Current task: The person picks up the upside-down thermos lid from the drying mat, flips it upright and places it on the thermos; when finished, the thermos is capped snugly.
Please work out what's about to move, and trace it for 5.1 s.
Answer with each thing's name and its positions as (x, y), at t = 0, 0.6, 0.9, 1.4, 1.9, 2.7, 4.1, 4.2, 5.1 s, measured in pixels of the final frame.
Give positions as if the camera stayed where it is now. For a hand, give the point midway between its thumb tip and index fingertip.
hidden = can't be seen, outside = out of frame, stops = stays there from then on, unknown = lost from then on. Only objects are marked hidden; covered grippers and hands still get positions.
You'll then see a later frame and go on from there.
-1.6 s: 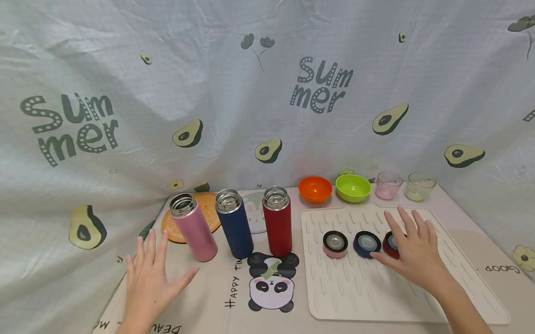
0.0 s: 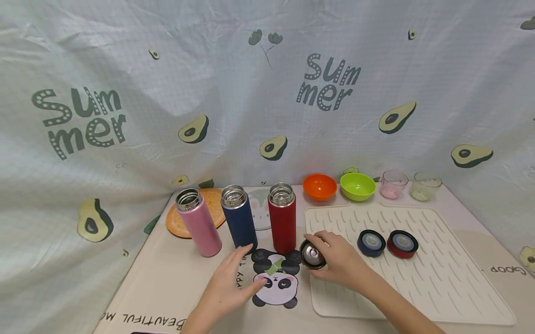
pink thermos lid: (313, 254) (295, 278) (292, 273) (289, 263) (296, 268) (271, 247) (182, 198) (182, 198) (186, 195)
left hand: (256, 261) (289, 271) (286, 267) (284, 262) (290, 271) (203, 233) (185, 207) stops
right hand: (303, 253) (284, 276) (284, 273) (291, 262) (289, 266) (264, 247) (175, 196) (176, 195) (180, 192)

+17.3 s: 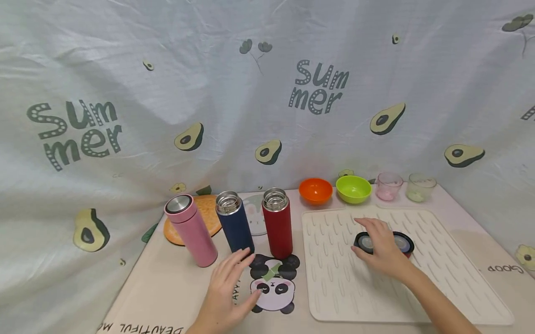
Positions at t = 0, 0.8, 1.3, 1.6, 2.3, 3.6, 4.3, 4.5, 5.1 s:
navy blue thermos lid: (366, 244) (358, 245) (312, 275) (305, 280) (302, 281) (227, 197) stops
left hand: (255, 271) (291, 275) (304, 274) (299, 278) (297, 283) (221, 203) stops
right hand: (350, 234) (352, 245) (306, 274) (299, 282) (295, 280) (221, 196) stops

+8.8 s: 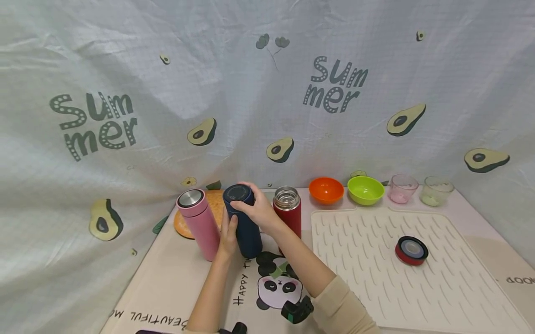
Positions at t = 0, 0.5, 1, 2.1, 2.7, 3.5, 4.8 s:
left hand: (230, 205) (230, 204) (230, 203) (230, 204) (230, 203) (229, 207) (293, 273)
right hand: (232, 193) (233, 192) (232, 192) (232, 194) (232, 193) (233, 190) (384, 229)

